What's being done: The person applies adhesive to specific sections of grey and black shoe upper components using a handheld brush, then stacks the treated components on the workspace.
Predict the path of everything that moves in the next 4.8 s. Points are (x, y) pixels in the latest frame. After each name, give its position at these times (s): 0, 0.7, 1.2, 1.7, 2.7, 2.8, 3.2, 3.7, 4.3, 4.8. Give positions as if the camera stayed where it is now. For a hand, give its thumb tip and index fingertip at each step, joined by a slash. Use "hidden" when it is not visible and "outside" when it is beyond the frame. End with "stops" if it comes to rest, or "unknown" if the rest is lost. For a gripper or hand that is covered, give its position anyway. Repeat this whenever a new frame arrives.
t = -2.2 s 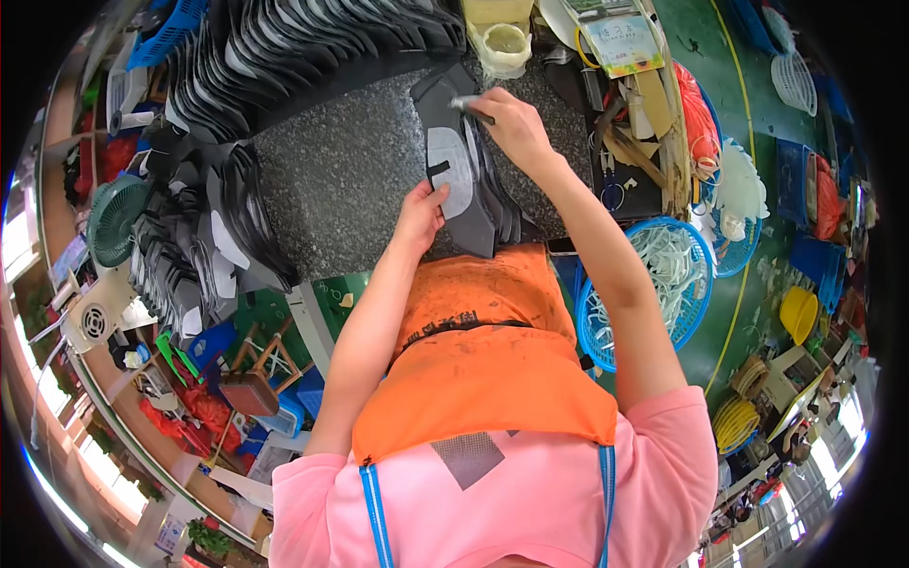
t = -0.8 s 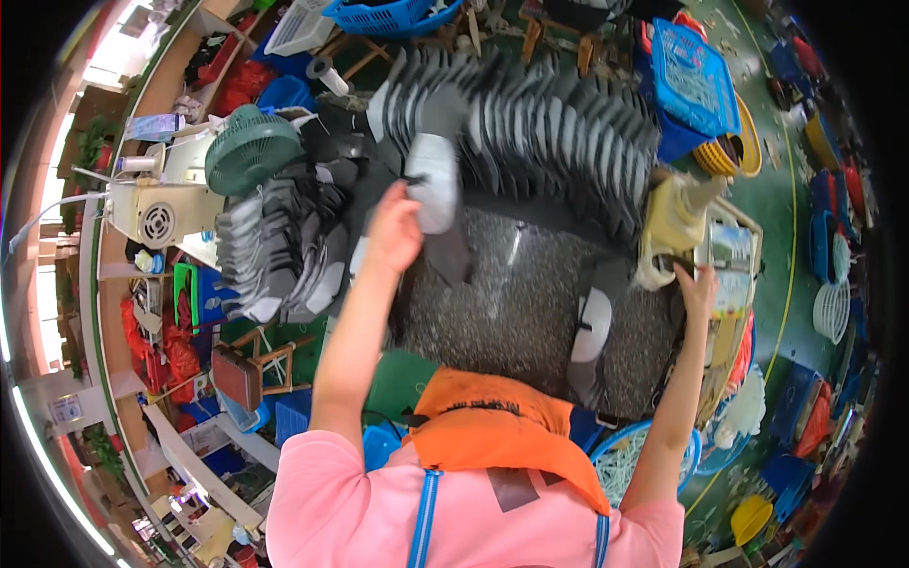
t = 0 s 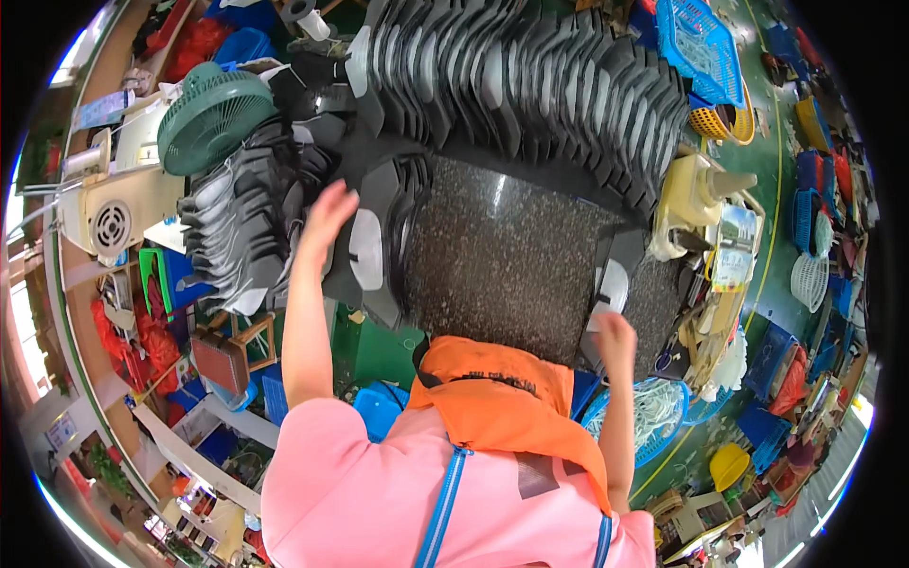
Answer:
stack of shoe uppers: (382, 241) (510, 277) (616, 295) (606, 299) (612, 304) (613, 305) (620, 301) (626, 305) (625, 321) (605, 316)
left hand: (355, 198)/(343, 183) (479, 240)/(501, 244) (586, 262)/(584, 259) (572, 262)/(580, 260) (575, 264)/(589, 274) (576, 266)/(590, 274) (579, 277)/(579, 274) (572, 270)/(584, 272) (563, 291)/(567, 269) (561, 299)/(553, 284)
right hand: (602, 317)/(596, 320) (523, 303)/(533, 278) (596, 327)/(619, 313) (593, 323)/(613, 308) (599, 314)/(614, 304) (601, 314)/(615, 303) (602, 304)/(612, 289) (602, 305)/(610, 289) (594, 319)/(612, 298) (578, 305)/(587, 301)

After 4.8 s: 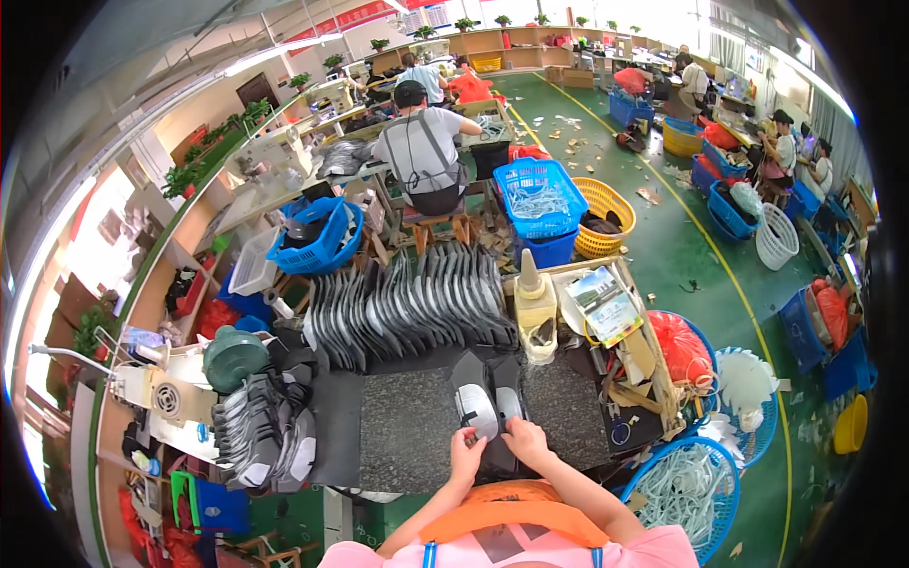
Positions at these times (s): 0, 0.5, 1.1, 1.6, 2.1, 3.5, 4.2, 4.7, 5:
glue brush: (544, 331) (544, 331) (544, 331) (544, 331) (544, 344) (464, 383) (509, 364) (526, 377) (526, 374)
grey and black shoe upper: (477, 409) (472, 413) (466, 413) (418, 340) (459, 406) (474, 421) (345, 413) (344, 365) (357, 365)
left hand: (484, 436)/(473, 428) (477, 434)/(474, 442) (452, 419)/(474, 425) (411, 359)/(411, 341) (454, 420)/(459, 412) (467, 434)/(477, 432) (358, 420)/(349, 417) (352, 373)/(350, 368) (368, 378)/(372, 382)
right hand: (503, 435)/(511, 429) (497, 435)/(501, 442) (502, 438)/(510, 429) (548, 323)/(572, 309) (553, 349)/(552, 335) (472, 386)/(473, 379) (532, 365)/(533, 360) (547, 379)/(548, 375) (545, 378)/(546, 375)

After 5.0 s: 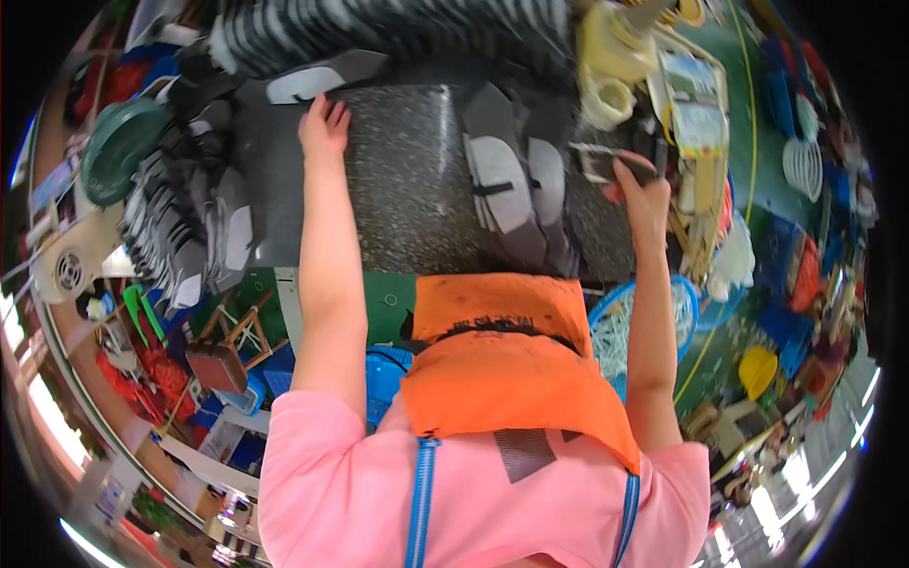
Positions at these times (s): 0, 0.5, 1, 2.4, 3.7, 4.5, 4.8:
glue brush: (614, 163) (548, 156) (585, 237) (644, 112) (571, 256) (630, 98) (627, 97)
grey and black shoe upper: (501, 182) (493, 181) (491, 179) (302, 96) stops
grey and black shoe upper: hidden hidden hidden (492, 186) (490, 179) (384, 127) (293, 121)
left hand: (321, 93)/(327, 98) (494, 223)/(478, 218) (488, 206)/(481, 213) (361, 120)/(368, 121) (486, 207)/(479, 216) (391, 157)/(378, 136) (315, 128)/(295, 121)
right hand: (618, 165)/(614, 156) (528, 142)/(523, 129) (562, 226)/(558, 215) (634, 116)/(636, 110) (545, 236)/(542, 227) (618, 97)/(624, 90) (628, 104)/(633, 98)

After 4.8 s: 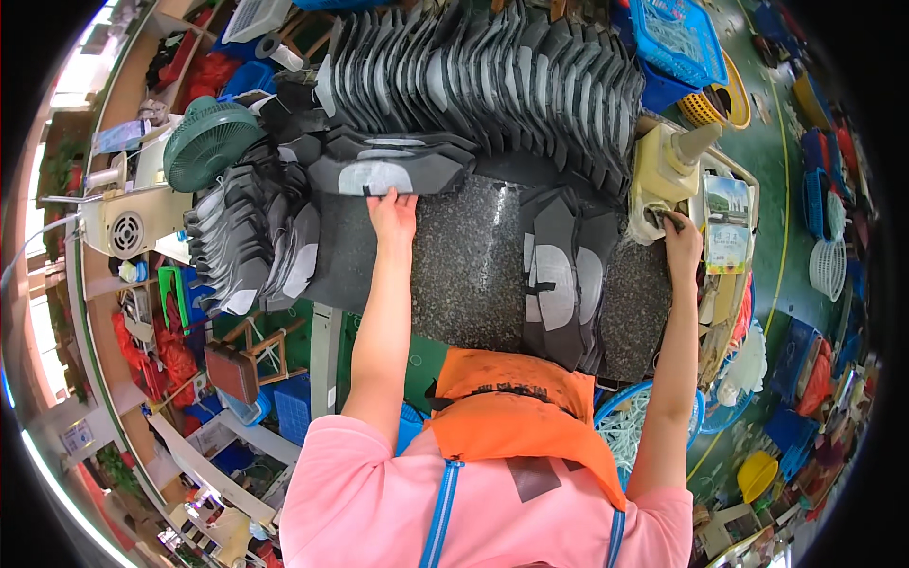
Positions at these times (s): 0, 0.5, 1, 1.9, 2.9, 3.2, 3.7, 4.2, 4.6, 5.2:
glue brush: (666, 217) (593, 249) (600, 295) (578, 207) (595, 303) (594, 323) (629, 311) (662, 215) (586, 236) (566, 327)
grey and black shoe upper: (555, 284) (549, 280) (548, 280) (555, 284) (556, 265) (520, 245) (375, 178) stops
left hand: (395, 188)/(378, 176) (529, 302)/(519, 287) (541, 303)/(545, 296) (541, 319)/(549, 315) (528, 278)/(538, 276) (508, 269)/(512, 245) (400, 189)/(380, 179) (478, 235)/(472, 242) (523, 296)/(515, 295) (521, 291)/(516, 294)
right hand: (667, 219)/(673, 213) (606, 248)/(603, 236) (596, 308)/(594, 298) (580, 220)/(579, 208) (582, 304)/(591, 295) (578, 307)/(579, 301) (620, 283)/(618, 281) (662, 220)/(665, 209) (592, 242)/(592, 234) (568, 338)/(566, 331)

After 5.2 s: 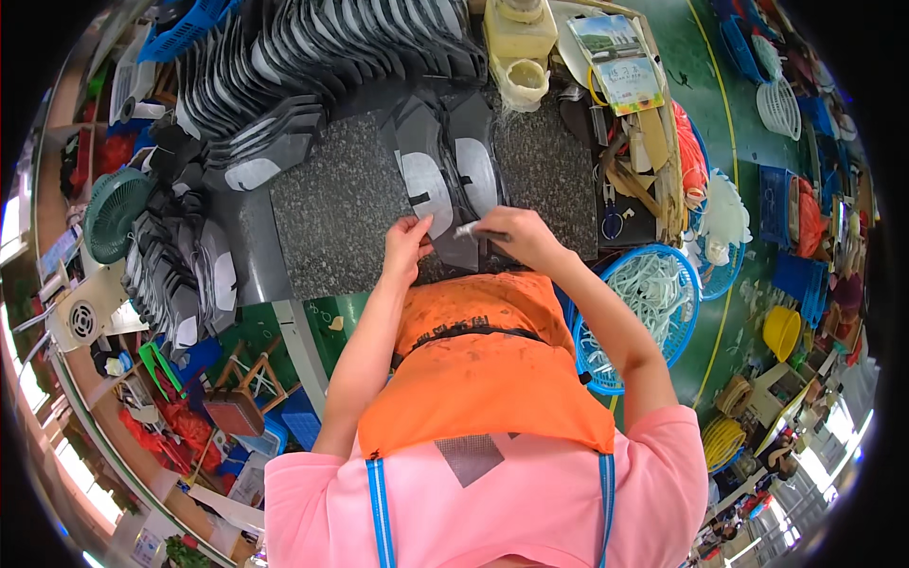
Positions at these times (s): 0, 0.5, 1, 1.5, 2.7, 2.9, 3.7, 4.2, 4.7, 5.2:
glue brush: (481, 231) (456, 111) (491, 99) (547, 77) (484, 204) (490, 221) (546, 84) (565, 103) (487, 205) (475, 213)
grey and black shoe upper: (428, 190) (432, 193) (423, 195) (248, 211) (259, 179) (259, 179) (259, 179) hidden hidden hidden
grey and black shoe upper: hidden hidden hidden (456, 182) (436, 178) (435, 181) (280, 211) (262, 191) stops
left hand: (427, 216)/(427, 222) (429, 217)/(430, 228) (421, 220)/(431, 218) (271, 211)/(257, 207) (429, 209)/(432, 213) (428, 205)/(431, 209) (306, 213)/(295, 205) (311, 202)/(313, 199) (425, 206)/(423, 205) (429, 206)/(429, 203)
right hand: (488, 242)/(484, 236) (466, 114)/(468, 109) (498, 101)/(501, 96) (546, 77)/(549, 72) (490, 209)/(483, 198) (496, 227)/(489, 218) (545, 83)/(548, 75) (553, 100)/(553, 92) (485, 196)/(479, 187) (480, 220)/(479, 214)

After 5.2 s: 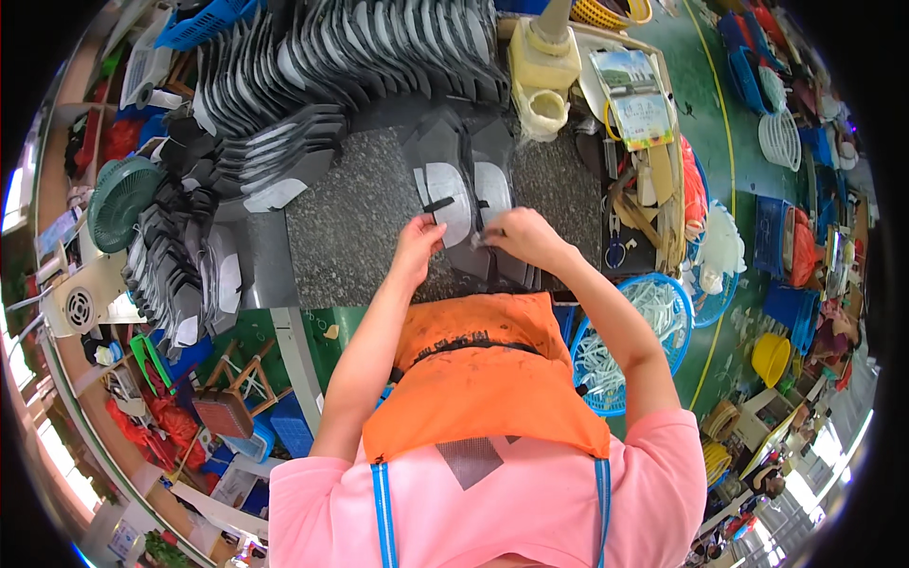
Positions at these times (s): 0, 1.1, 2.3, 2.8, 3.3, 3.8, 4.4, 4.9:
glue brush: (489, 234) (567, 108) (567, 109) (483, 140) (527, 163) (579, 136) (497, 239) (476, 128)
grey and black shoe upper: (450, 203) (279, 233) (285, 199) stops
left hand: (443, 224)/(443, 220) (283, 244)/(283, 227) (265, 215)/(268, 218) (456, 219)/(452, 216) (448, 213)/(448, 216) (444, 217)/(436, 218) (445, 218)/(441, 221) (451, 213)/(449, 222)
right hand: (493, 242)/(492, 236) (567, 109)/(572, 103) (568, 112)/(572, 103) (486, 145)/(487, 139) (529, 170)/(528, 162) (566, 142)/(566, 138) (499, 241)/(496, 232) (483, 136)/(481, 123)

